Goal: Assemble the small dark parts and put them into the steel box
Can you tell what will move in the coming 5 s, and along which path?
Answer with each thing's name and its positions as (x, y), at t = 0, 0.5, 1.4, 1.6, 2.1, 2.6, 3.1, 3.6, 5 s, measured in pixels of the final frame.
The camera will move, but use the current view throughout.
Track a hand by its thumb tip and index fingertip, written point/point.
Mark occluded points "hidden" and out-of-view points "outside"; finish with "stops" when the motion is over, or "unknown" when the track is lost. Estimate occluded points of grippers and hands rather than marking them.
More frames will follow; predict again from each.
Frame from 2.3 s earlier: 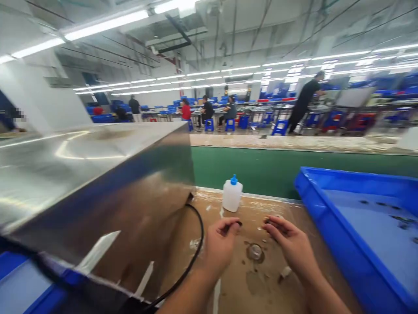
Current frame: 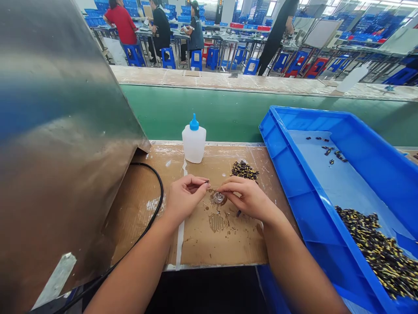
small black and gold part: (217, 192) (219, 193) (219, 184) (217, 189) (212, 186) (211, 188) (212, 187) (212, 187) (215, 183)
right hand: (225, 191)/(216, 193) (224, 192)/(217, 194) (223, 185)/(221, 184) (220, 191)/(217, 190) (215, 193)/(214, 189) (214, 195)/(212, 190) (214, 194)/(213, 191) (214, 195)/(213, 192) (218, 190)/(214, 191)

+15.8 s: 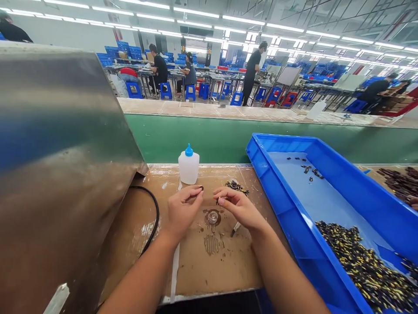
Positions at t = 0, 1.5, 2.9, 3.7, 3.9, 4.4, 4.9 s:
small dark oval part: (201, 188) (199, 187) (210, 195) stops
small black and gold part: (217, 201) (214, 215) (215, 197) stops
left hand: (202, 193)/(203, 191) (199, 192)/(200, 191) (210, 197)/(207, 196) (212, 199)/(207, 197) (212, 199)/(208, 197) stops
right hand: (217, 200)/(214, 200) (217, 213)/(212, 216) (217, 203)/(217, 197) stops

